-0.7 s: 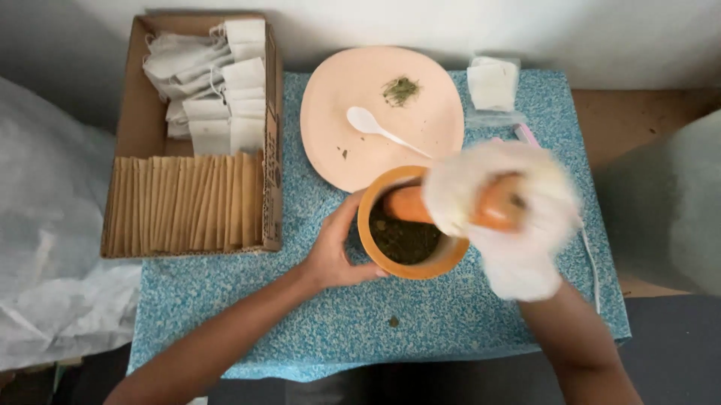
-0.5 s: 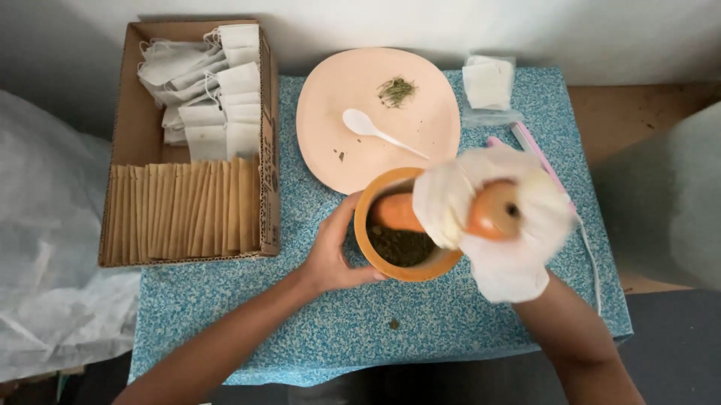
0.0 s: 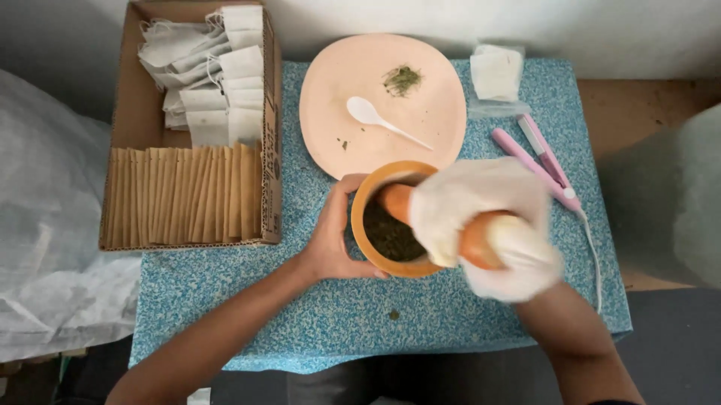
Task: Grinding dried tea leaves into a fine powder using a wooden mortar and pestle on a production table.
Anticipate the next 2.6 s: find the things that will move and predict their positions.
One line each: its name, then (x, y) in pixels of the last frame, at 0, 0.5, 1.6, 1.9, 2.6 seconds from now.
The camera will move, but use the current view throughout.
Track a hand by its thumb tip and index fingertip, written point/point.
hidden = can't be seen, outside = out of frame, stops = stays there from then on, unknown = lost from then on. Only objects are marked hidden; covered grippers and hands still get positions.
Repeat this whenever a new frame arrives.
wooden pestle: (445, 223) (445, 212) (433, 201) (424, 191) (429, 214)
left hand: (384, 272)/(374, 181) (388, 279)/(377, 177) (398, 277)/(373, 175) (405, 278)/(383, 170) (397, 283)/(382, 178)
right hand: (492, 216)/(444, 258) (470, 192)/(451, 239) (478, 152)/(448, 205) (518, 154)/(489, 183) (479, 173)/(460, 224)

